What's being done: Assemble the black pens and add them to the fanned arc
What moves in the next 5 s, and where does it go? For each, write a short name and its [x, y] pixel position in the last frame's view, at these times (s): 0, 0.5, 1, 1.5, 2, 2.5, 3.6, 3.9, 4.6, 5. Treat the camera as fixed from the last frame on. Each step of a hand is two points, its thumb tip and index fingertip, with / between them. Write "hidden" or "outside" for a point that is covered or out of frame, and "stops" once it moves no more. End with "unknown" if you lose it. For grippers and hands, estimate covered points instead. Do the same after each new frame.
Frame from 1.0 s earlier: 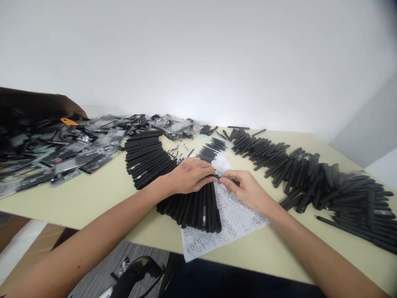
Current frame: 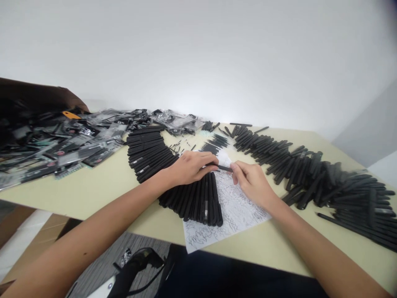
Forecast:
black pen: [228, 170] [227, 172] [234, 172] [233, 170] [230, 173] [233, 171] [239, 170] [238, 173] [243, 170] [242, 172]
black pen cap: [211, 165] [211, 166] [213, 166] [211, 167] [208, 167] [205, 168] [193, 158] stops
left hand: [218, 168]/[216, 166] [217, 171]/[215, 167] [219, 170]/[216, 167] [218, 169]/[216, 167] [214, 168]/[202, 174] [219, 171]/[214, 174] [200, 161]/[198, 163] [207, 159]/[204, 161] [200, 162]/[199, 163] [198, 160]/[200, 160]
right hand: [231, 165]/[234, 181] [228, 168]/[234, 184] [226, 172]/[231, 174] [227, 172]/[232, 176] [226, 173]/[232, 178] [226, 173]/[229, 173] [236, 172]/[229, 169] [233, 172]/[232, 175] [238, 171]/[236, 173] [237, 173]/[235, 173]

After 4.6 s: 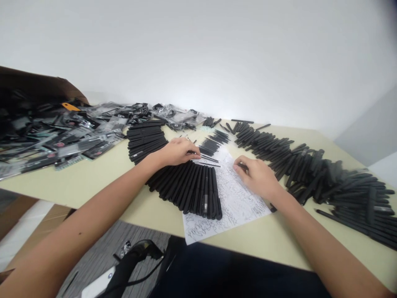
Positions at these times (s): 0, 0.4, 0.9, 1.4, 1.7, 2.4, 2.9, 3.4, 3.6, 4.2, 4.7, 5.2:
black pen: [244, 166] [242, 168] [240, 168] [243, 169] [246, 166] [250, 161] [252, 160] [250, 161] [250, 161] [245, 163] [241, 161] [236, 165]
black pen cap: [191, 153] [193, 152] [195, 155] [194, 152] [194, 148] [194, 147] [194, 148] [196, 151] [198, 152] [199, 155] [199, 155] [203, 159]
left hand: [201, 157]/[199, 158] [198, 155]/[200, 155] [203, 159]/[202, 158] [203, 155]/[200, 154] [200, 150]/[199, 151] [202, 148]/[200, 145] [205, 150]/[205, 151] [206, 153]/[207, 154] [208, 158]/[208, 154] [210, 158]/[209, 159] [209, 157]/[208, 157] [212, 164]/[211, 159]
right hand: [238, 167]/[236, 168] [237, 169]/[235, 169] [234, 168]/[232, 168] [235, 169]/[237, 172] [236, 166]/[237, 170] [240, 158]/[240, 162] [241, 157]/[241, 161] [238, 158]/[240, 163] [238, 157]/[238, 163] [238, 153]/[234, 164] [233, 161]/[227, 159] [230, 167]/[225, 159]

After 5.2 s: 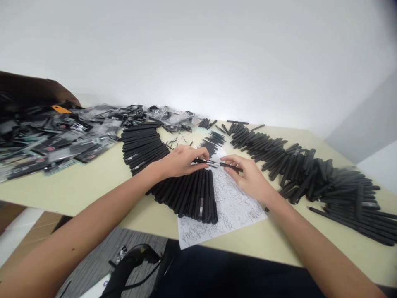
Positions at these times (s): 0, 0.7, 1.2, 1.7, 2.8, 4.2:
black pen: [231, 166] [224, 170] [215, 169] [220, 160] [219, 159] [224, 160]
left hand: [208, 166]/[206, 161] [215, 173]/[209, 165] [214, 175]/[210, 168] [210, 163]/[207, 159] [209, 164]/[205, 158] [207, 160]/[210, 158]
right hand: [226, 168]/[220, 160] [221, 172]/[218, 155] [221, 169]/[216, 162] [227, 160]/[226, 159] [228, 159]/[226, 162] [236, 153]/[242, 177]

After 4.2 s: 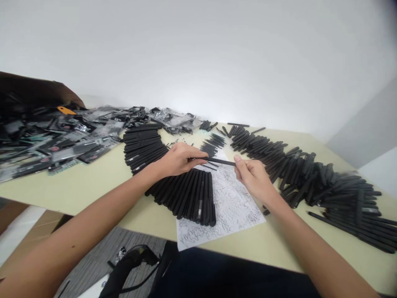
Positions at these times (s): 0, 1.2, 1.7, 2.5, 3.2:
black pen: [223, 162] [219, 165] [220, 165] [216, 166] [215, 165]
left hand: [207, 163]/[209, 160] [206, 165]/[205, 164] [206, 165]/[205, 163] [204, 165]/[200, 166] [205, 159]/[208, 162]
right hand: [235, 156]/[241, 180] [230, 161]/[233, 186] [231, 160]/[233, 179] [227, 163]/[233, 179] [225, 162]/[226, 176]

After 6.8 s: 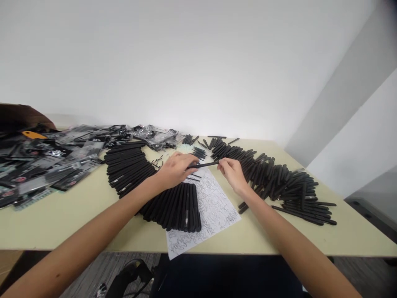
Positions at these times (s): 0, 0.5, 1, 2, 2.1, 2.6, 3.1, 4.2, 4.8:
black pen: [207, 165] [205, 176] [201, 182] [208, 179] [208, 180] [205, 182] [203, 184] [204, 181] [208, 181]
left hand: [197, 169]/[197, 163] [200, 177]/[201, 176] [198, 184]/[199, 181] [194, 179]/[199, 176] [193, 178]/[199, 175] [196, 183]/[201, 180] [197, 185]/[198, 182] [194, 180]/[193, 181] [193, 178]/[191, 180]
right hand: [220, 161]/[220, 171] [209, 176]/[206, 178] [205, 186]/[203, 187] [207, 181]/[205, 183] [207, 181]/[205, 183] [203, 185]/[200, 183] [203, 186]/[203, 192] [208, 176]/[209, 191] [203, 185]/[206, 179]

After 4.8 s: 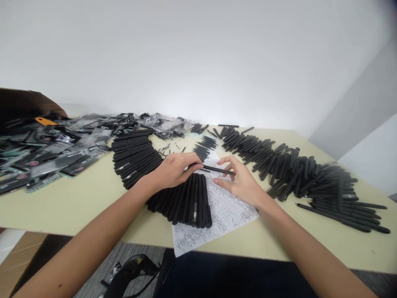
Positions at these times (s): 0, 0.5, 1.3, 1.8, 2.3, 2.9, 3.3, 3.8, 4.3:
black pen: [220, 171] [224, 169] [239, 155] [228, 162] [225, 163] [228, 161] [233, 161] [232, 164] [230, 163]
black pen cap: [195, 166] [200, 165] [184, 157] [183, 155] [184, 160] [182, 158] [157, 140] [165, 143] [190, 154]
left hand: [202, 166]/[200, 169] [199, 163]/[193, 171] [196, 159]/[179, 163] [193, 156]/[184, 160] [198, 165]/[196, 162] [197, 163]/[195, 164] [171, 143]/[165, 145] [170, 149]/[165, 148] [195, 161]/[195, 162]
right hand: [214, 174]/[216, 168] [217, 171]/[221, 171] [237, 154]/[233, 150] [223, 165]/[221, 171] [220, 168]/[219, 173] [222, 166]/[221, 171] [225, 162]/[224, 169] [226, 162]/[223, 171] [229, 159]/[223, 170]

